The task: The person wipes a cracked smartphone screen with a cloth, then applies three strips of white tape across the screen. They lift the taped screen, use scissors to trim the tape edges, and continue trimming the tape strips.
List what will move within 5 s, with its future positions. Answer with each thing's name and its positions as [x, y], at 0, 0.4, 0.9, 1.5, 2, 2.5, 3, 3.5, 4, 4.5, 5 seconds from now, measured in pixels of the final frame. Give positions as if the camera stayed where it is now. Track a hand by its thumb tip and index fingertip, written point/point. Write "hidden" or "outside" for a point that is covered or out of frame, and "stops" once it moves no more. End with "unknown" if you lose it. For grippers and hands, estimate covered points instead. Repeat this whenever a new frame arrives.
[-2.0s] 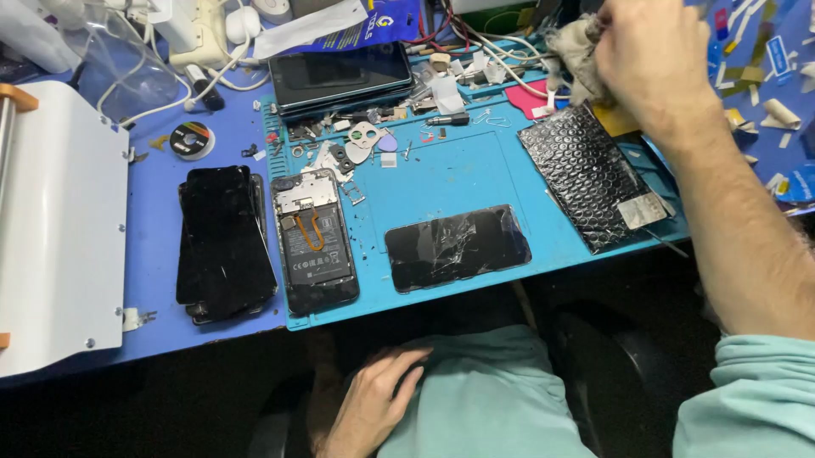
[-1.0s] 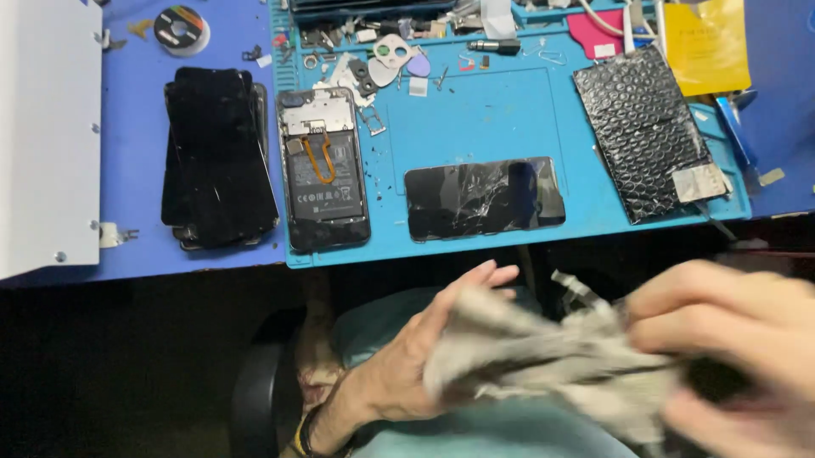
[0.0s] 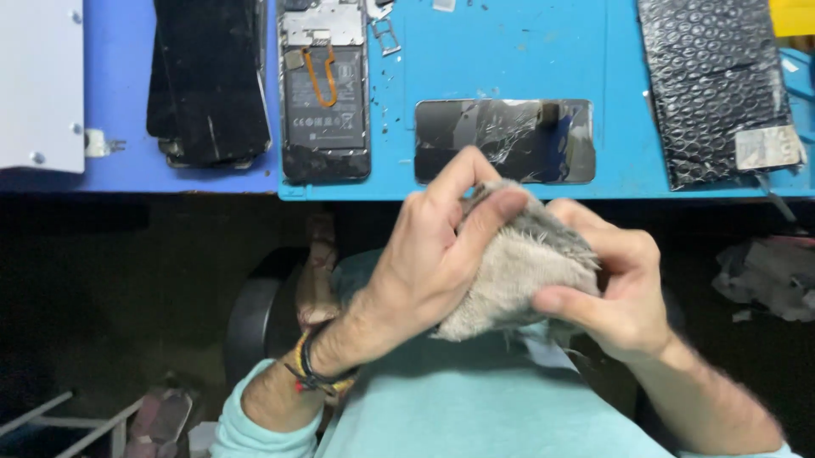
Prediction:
grey cleaning cloth: [516, 270] [640, 270] [580, 279] [555, 152] [556, 160] [556, 173] [568, 174] [587, 177] [570, 174] [543, 163] [537, 136]
left hand: [518, 198]/[501, 217] [560, 254]/[563, 228] [574, 282]/[557, 271] [503, 172]/[515, 165] [508, 172]/[520, 170] [505, 184]/[511, 188] [522, 176]/[528, 170] [525, 175]/[533, 167] [512, 180]/[530, 168] [497, 194]/[502, 198] [488, 190]/[497, 196]
right hand: [541, 301]/[536, 281] [682, 286]/[659, 257] [589, 275]/[591, 265] [575, 174]/[563, 168] [571, 187]/[558, 186] [584, 198]/[561, 191] [585, 198]/[575, 196] [615, 200]/[592, 184] [594, 197]/[573, 177] [580, 187]/[554, 169] [561, 159]/[546, 154]

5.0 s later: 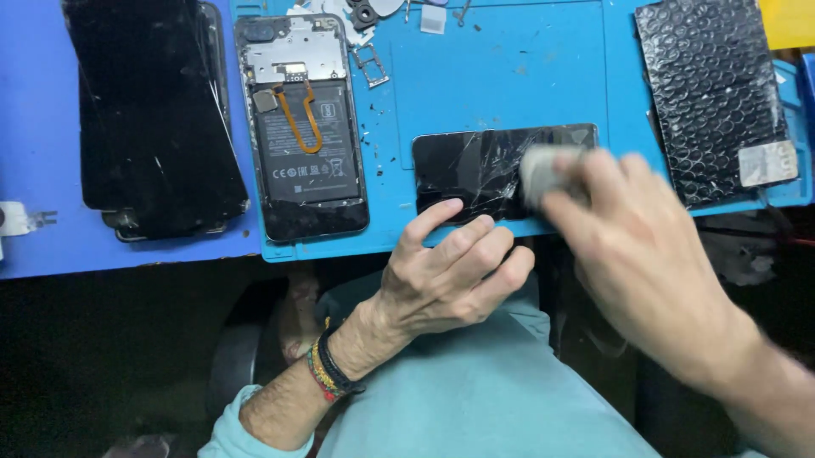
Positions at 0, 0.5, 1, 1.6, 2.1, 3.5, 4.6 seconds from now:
grey cleaning cloth: [550, 176] [552, 159] [556, 151] [518, 220] [484, 222] [454, 151] [430, 201]
left hand: [512, 249]/[519, 252] [508, 250]/[509, 258] [496, 270]/[503, 271] [474, 280]/[501, 267] [439, 272]/[451, 246] [425, 249]/[441, 232] [427, 264]/[444, 245]
right hand: [579, 201]/[562, 195] [576, 196]/[560, 194] [594, 214]/[564, 199] [543, 260]/[538, 253] [512, 248]/[501, 246] [482, 201]/[478, 198] [462, 224]/[455, 217]

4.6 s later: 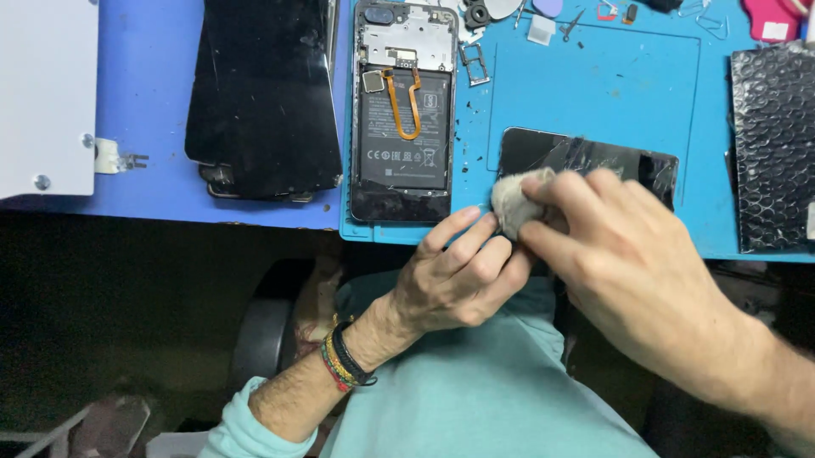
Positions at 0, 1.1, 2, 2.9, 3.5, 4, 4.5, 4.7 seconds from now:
grey cleaning cloth: [521, 202] [521, 146] [502, 218] outside outside stops
left hand: [513, 262]/[529, 246] [513, 269]/[525, 257] [508, 272]/[510, 276] [583, 341]/[604, 336] [539, 339]/[539, 315] [617, 362]/[610, 345] [676, 393]/[706, 362] outside
right hand: [548, 229]/[541, 221] [556, 189]/[553, 188] [544, 262]/[554, 263] outside outside outside outside [809, 417]/[734, 359]

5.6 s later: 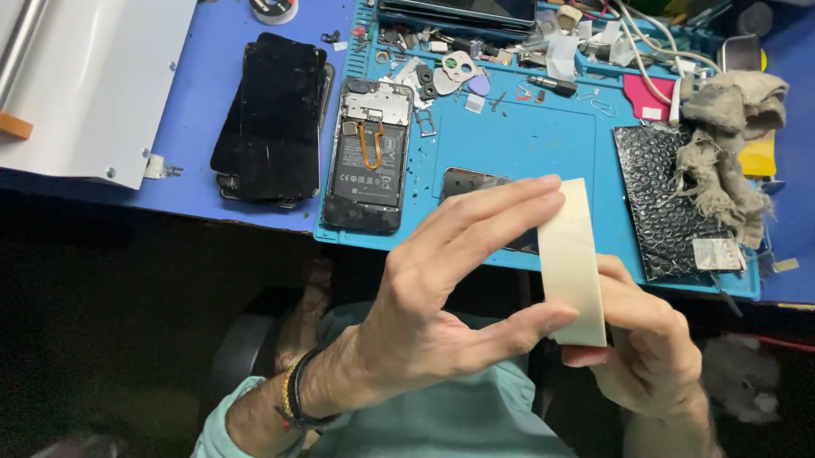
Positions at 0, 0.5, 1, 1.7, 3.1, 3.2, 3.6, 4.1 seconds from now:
roll of white masking tape: [572, 263] [577, 251] [592, 238] [594, 229] [602, 244] [634, 240] [654, 263] [651, 260]
strip of white tape: hidden hidden hidden hidden [533, 228] [545, 237] [558, 268] [545, 254]
left hand: [565, 312]/[551, 204] [579, 325]/[559, 198] [583, 304]/[566, 187] [573, 289]/[557, 182] [508, 210]/[506, 212] [506, 220]/[506, 218] [456, 272]/[448, 205] [565, 286]/[535, 194]
right hand: [583, 354]/[595, 307] [573, 333]/[557, 304] [595, 315]/[559, 294] [603, 306]/[578, 289] [588, 304]/[627, 251] [595, 295]/[634, 243] [611, 290]/[592, 250] [589, 278]/[580, 244]

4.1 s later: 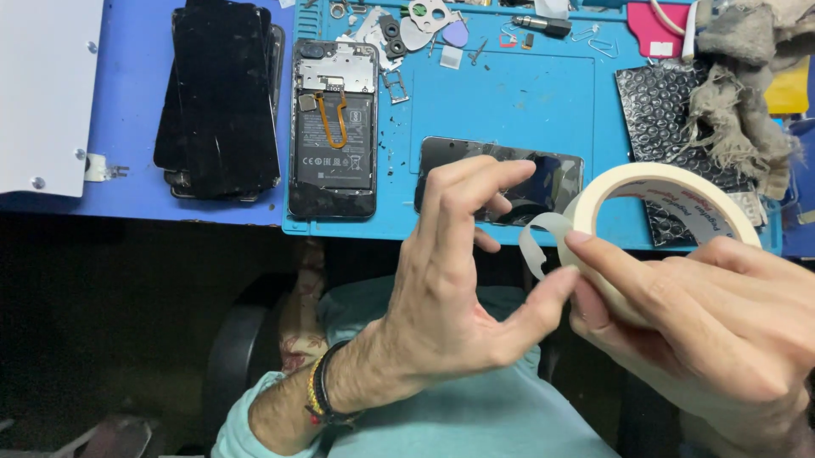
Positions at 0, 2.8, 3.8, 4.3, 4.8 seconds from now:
roll of white masking tape: [662, 242] [675, 178] [672, 173] [672, 176] [664, 177]
strip of white tape: [535, 239] [510, 162] stops
left hand: [560, 277]/[519, 171] [416, 124]/[411, 134] [386, 144]/[412, 132] [380, 145]/[408, 138] [377, 141]/[404, 154]
right hand: [587, 265]/[576, 225] [661, 202]/[643, 178] [635, 203]/[597, 165] [628, 210]/[593, 172] [642, 204]/[602, 189]

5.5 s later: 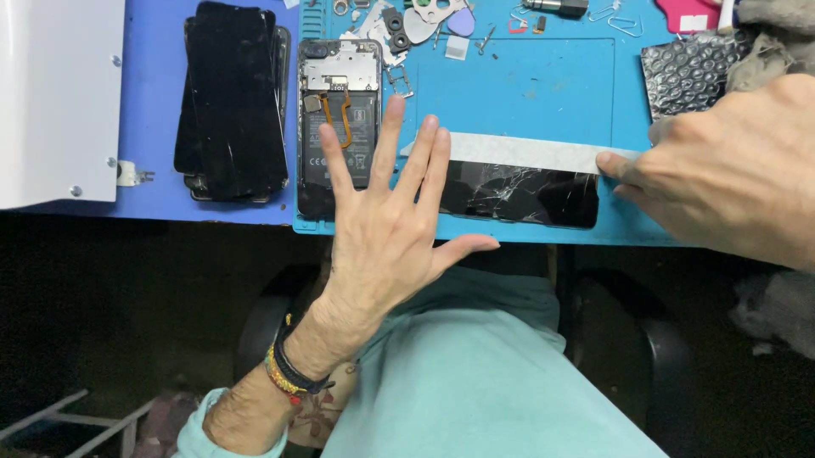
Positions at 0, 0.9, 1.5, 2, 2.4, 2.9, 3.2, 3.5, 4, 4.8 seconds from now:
roll of white masking tape: hidden outside outside outside outside outside outside outside [786, 135] [728, 275]
strip of white tape: [512, 151] [526, 142] [535, 144] [536, 145] [531, 145] [525, 151] [527, 150] [521, 151] [521, 150] [556, 147]
left hand: [511, 247]/[444, 129] [647, 298]/[600, 140] [562, 253]/[468, 126] [680, 302]/[624, 140] [668, 292]/[620, 143] [602, 155]/[621, 129] [624, 152]/[622, 140] [621, 164]/[620, 157] [619, 146]/[636, 157] [657, 261]/[625, 217]
right hand: [619, 190]/[626, 160] [642, 165]/[675, 186] [646, 164]/[662, 180] [657, 171]/[703, 207] [643, 153]/[682, 156] [665, 141]/[685, 158] [658, 153]/[689, 175] [658, 155]/[701, 175] [684, 164]/[686, 200] [694, 272]/[688, 231]

